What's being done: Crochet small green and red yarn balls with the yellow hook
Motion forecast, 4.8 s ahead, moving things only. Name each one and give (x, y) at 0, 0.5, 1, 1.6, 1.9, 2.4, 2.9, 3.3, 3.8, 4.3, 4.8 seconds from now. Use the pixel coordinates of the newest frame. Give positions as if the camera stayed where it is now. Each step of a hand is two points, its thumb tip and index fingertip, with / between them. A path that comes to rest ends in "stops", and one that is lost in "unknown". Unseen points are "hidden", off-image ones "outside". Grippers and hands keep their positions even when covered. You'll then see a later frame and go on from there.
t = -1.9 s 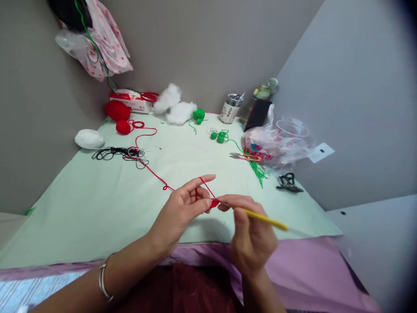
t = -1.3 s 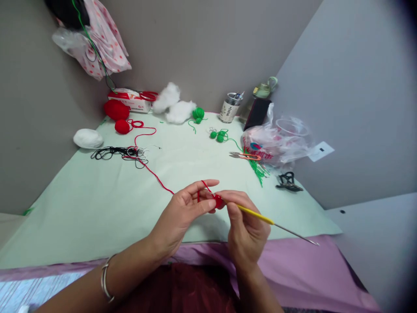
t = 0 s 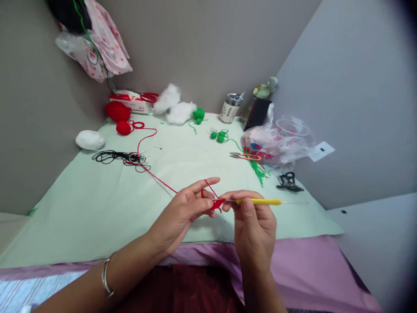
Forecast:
yellow crochet hook: (261, 202) (268, 208) (268, 209) (240, 233) (258, 208) (262, 206) (264, 199) (257, 200) (263, 198) (263, 200) (257, 200)
right hand: (242, 199)/(231, 199) (238, 200)/(228, 199) (241, 199)/(231, 200) (224, 205)/(216, 199) (235, 197)/(227, 196) (236, 198)/(227, 196) (251, 194)/(238, 197) (243, 195)/(233, 198) (252, 193)/(240, 197) (250, 195)/(237, 199) (245, 195)/(234, 199)

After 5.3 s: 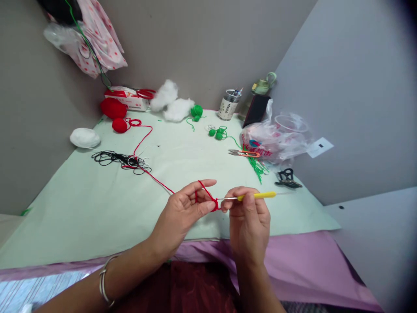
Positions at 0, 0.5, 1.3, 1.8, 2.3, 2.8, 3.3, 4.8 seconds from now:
yellow crochet hook: (259, 196) (260, 197) (257, 204) (259, 204) (262, 205) (227, 237) (253, 204) (255, 219)
small red crochet piece: (216, 206) (215, 206) (216, 202) (215, 202) (211, 199) (210, 205) (212, 202) (209, 199)
left hand: (219, 199)/(217, 182) (217, 198)/(218, 183) (221, 200)/(214, 176) (219, 196)/(216, 180) (217, 194)/(211, 194) (218, 198)/(215, 180) (217, 197)/(216, 181) (213, 195)/(213, 185)
right hand: (247, 190)/(234, 195) (247, 194)/(234, 199) (235, 196)/(227, 195) (237, 196)/(228, 195) (241, 196)/(231, 195) (216, 206)/(212, 198) (231, 196)/(221, 193) (228, 203)/(219, 199)

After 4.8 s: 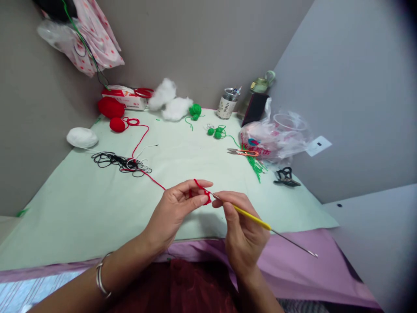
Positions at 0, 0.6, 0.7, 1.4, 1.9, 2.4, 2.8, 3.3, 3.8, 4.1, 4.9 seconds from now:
yellow crochet hook: (253, 218) (265, 216) (268, 217) (264, 215) (262, 214) (262, 213) (256, 207) (260, 228) (258, 221) (256, 215) (257, 225)
left hand: (211, 194)/(211, 184) (212, 195)/(209, 190) (212, 195)/(208, 192) (210, 193)/(208, 196) (211, 193)/(208, 197) (211, 194)/(207, 198) (217, 200)/(213, 199) (215, 198)/(207, 201) (212, 195)/(206, 197) stops
right hand: (226, 203)/(217, 198) (237, 202)/(228, 198) (237, 202)/(228, 199) (236, 202)/(227, 201) (236, 203)/(225, 202) (234, 202)/(223, 203) (236, 200)/(225, 200) (234, 209)/(228, 205) (234, 206)/(229, 202) (233, 204)/(226, 201) (229, 207)/(217, 206)

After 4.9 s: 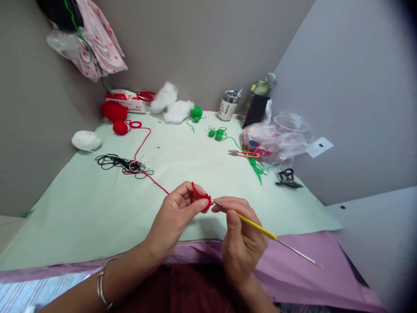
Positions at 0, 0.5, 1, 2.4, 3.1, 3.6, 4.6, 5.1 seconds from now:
yellow crochet hook: (258, 227) (252, 209) (262, 206) (261, 220) (265, 211) (258, 219) (256, 231) (227, 242)
small red crochet piece: (207, 203) (212, 206) (208, 203) (211, 201) (210, 200) (210, 199) (214, 205) (211, 212)
left hand: (212, 197)/(205, 198) (216, 202)/(206, 175) (212, 197)/(212, 181) (212, 197)/(213, 183) stops
right hand: (230, 209)/(218, 208) (230, 202)/(221, 201) (237, 200)/(227, 201) (229, 206)/(219, 201) (236, 201)/(228, 199) (232, 203)/(223, 198) (227, 210)/(217, 202) (215, 210)/(207, 202)

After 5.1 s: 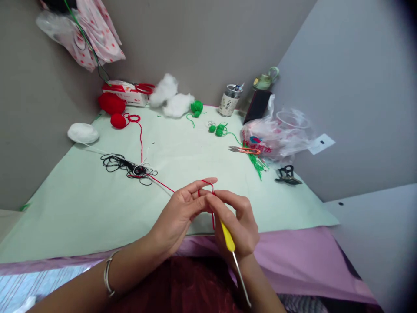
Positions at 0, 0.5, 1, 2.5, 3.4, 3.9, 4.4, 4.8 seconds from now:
yellow crochet hook: (228, 237) (257, 202) (261, 202) (257, 201) (263, 222) (254, 225) (247, 238) (269, 214)
small red crochet piece: (212, 207) (213, 198) (212, 197) (216, 196) (212, 198) (211, 198) (212, 198) (208, 196)
left hand: (218, 192)/(217, 179) (216, 192)/(214, 173) stops
right hand: (216, 205)/(209, 197) (233, 194)/(224, 194) (237, 193)/(227, 193) (235, 193)/(228, 191) (229, 206)/(222, 203) (223, 208)/(215, 204) (217, 208)/(211, 200) (237, 201)/(228, 200)

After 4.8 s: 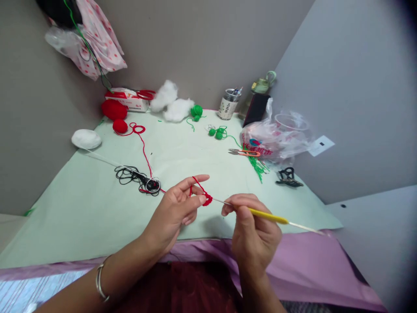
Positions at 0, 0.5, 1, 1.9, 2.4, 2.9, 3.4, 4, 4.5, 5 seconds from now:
yellow crochet hook: (268, 217) (259, 210) (253, 224) (260, 238) (229, 247) (254, 214) (255, 197) (254, 200) (246, 203) (234, 190)
small red crochet piece: (207, 199) (213, 203) (215, 205) (213, 204) (212, 203) (217, 206) (213, 209) (212, 206) (215, 203) (205, 195)
left hand: (214, 195)/(211, 178) (219, 199)/(215, 178) (221, 202)/(212, 175) (212, 199)/(208, 174) (217, 200)/(213, 180) (219, 202)/(215, 178) (220, 209)/(224, 189) (219, 204)/(220, 183) (221, 200)/(217, 192) (211, 182)/(202, 190)
right hand: (236, 204)/(227, 203) (234, 200)/(225, 201) (227, 206)/(219, 201) (226, 215)/(216, 210) (218, 213)/(208, 206) (228, 202)/(218, 201) (244, 193)/(233, 199) (241, 195)/(230, 197) (223, 197)/(216, 197) (193, 199)/(197, 204)

